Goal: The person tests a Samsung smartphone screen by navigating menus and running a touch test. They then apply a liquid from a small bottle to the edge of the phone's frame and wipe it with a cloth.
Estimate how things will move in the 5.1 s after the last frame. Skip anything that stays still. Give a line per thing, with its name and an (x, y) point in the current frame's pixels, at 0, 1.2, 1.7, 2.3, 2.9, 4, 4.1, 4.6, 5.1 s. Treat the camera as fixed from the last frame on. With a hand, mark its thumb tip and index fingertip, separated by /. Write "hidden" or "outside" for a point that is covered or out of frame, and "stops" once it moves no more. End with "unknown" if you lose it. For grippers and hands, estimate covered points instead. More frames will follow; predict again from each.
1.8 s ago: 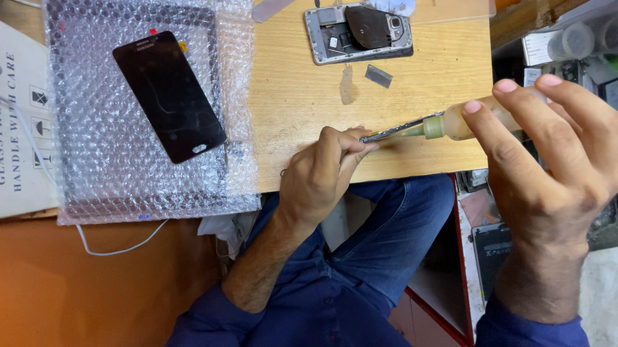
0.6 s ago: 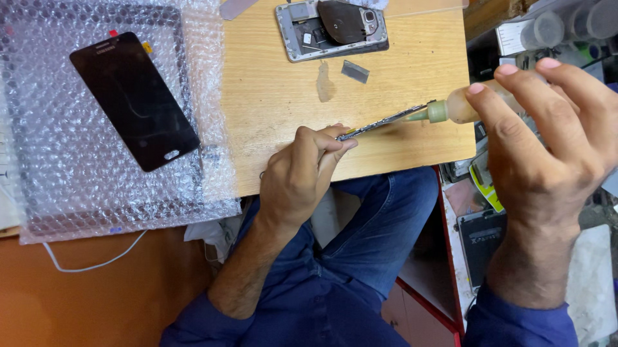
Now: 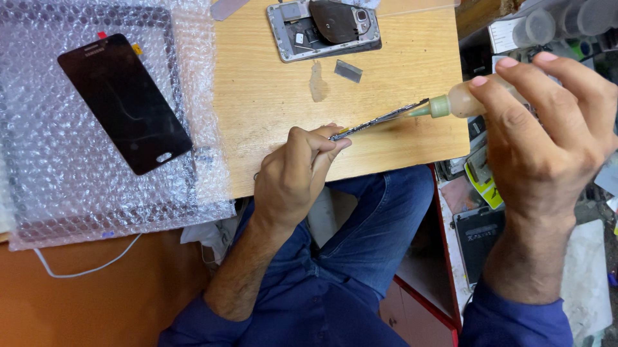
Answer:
thin phone display assembly with yellow tab: (379, 120) (379, 122) (380, 120) (371, 119) (375, 123) (339, 137) (338, 137) (336, 137) (354, 128)
small squeeze bottle with green needle nozzle: (469, 99) (502, 93) (516, 90) outside outside outside outside outside hidden
right hand: (505, 103)/(484, 89) (526, 109)/(520, 95) (508, 99)/(529, 78) outside (357, 83)/(362, 65) (368, 136)/(353, 126) (368, 137)/(353, 125) (356, 134)/(351, 129) (382, 119)/(370, 112)

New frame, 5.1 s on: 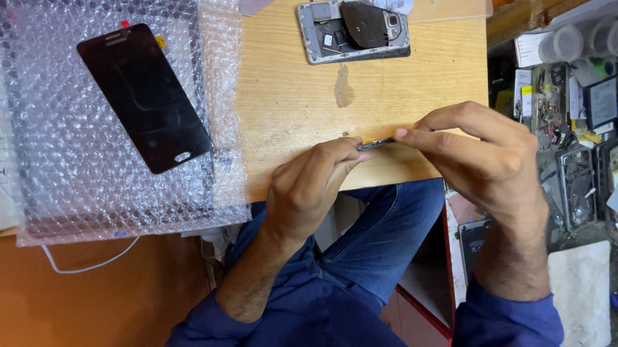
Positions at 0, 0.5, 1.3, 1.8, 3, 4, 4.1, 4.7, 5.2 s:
thin phone display assembly with yellow tab: (384, 143) (402, 141) (361, 145) (357, 149) (359, 147) (362, 145) (361, 144) (359, 144) (354, 138)
small gray razor blade: hidden hidden (407, 160) (404, 166) (413, 168) (421, 173) (422, 173) (421, 170) (416, 166)
left hand: (360, 157)/(353, 145) (360, 156)/(350, 144) (402, 178)/(389, 141) (399, 180)/(390, 149) (407, 179)/(396, 157) (405, 171)/(398, 154) (409, 172)/(397, 153) (411, 173)/(400, 152) (407, 170)/(403, 150)
right hand: (414, 137)/(404, 130) (456, 135)/(447, 124) (428, 164)/(426, 147) (418, 173)/(420, 155) (424, 167)/(426, 152) (428, 178)/(444, 170) (427, 178)/(445, 169) (430, 176)/(446, 166) (429, 169)/(436, 156)

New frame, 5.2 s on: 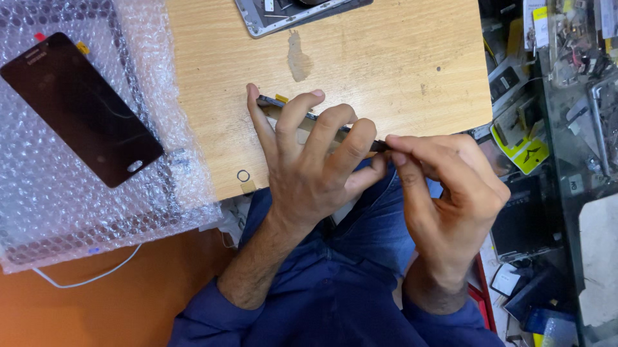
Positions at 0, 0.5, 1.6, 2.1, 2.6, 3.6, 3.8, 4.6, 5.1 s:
thin phone display assembly with yellow tab: (317, 121) (316, 123) (317, 127) (318, 126) (308, 121) (308, 115) (307, 113) stops
small squeeze bottle with green needle nozzle: hidden hidden hidden hidden outside (497, 150) (494, 150) (490, 157) (491, 157)
small gray razor blade: (383, 146) (384, 149) (420, 55) stops
left hand: (387, 147)/(370, 128) (397, 148)/(369, 126) (377, 149)/(358, 138) (376, 146)/(355, 131) (374, 143)/(351, 123) (373, 137)/(355, 115) stops
right hand: (399, 147)/(400, 133) (396, 150)/(398, 142) (455, 223)/(477, 207) unknown

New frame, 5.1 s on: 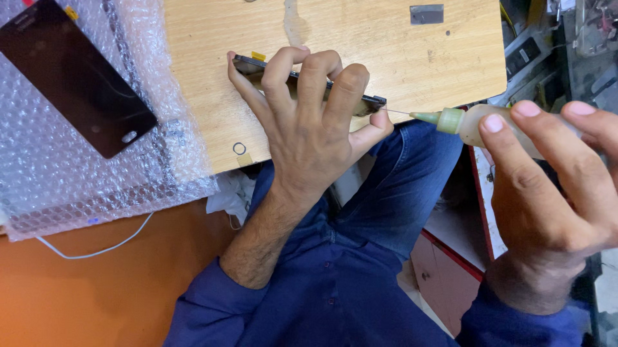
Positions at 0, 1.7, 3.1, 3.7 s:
thin phone display assembly with yellow tab: (309, 83) (310, 94) (304, 94) (303, 94)
small gray razor blade: (427, 13) (427, 13) (421, 116) (382, 108)
left hand: (375, 108)/(358, 84) (378, 111)/(349, 92) (371, 114)/(352, 92) (395, 111)/(351, 91)
right hand: (496, 144)/(486, 126) outside (438, 114)/(442, 111) (391, 114)/(403, 104)

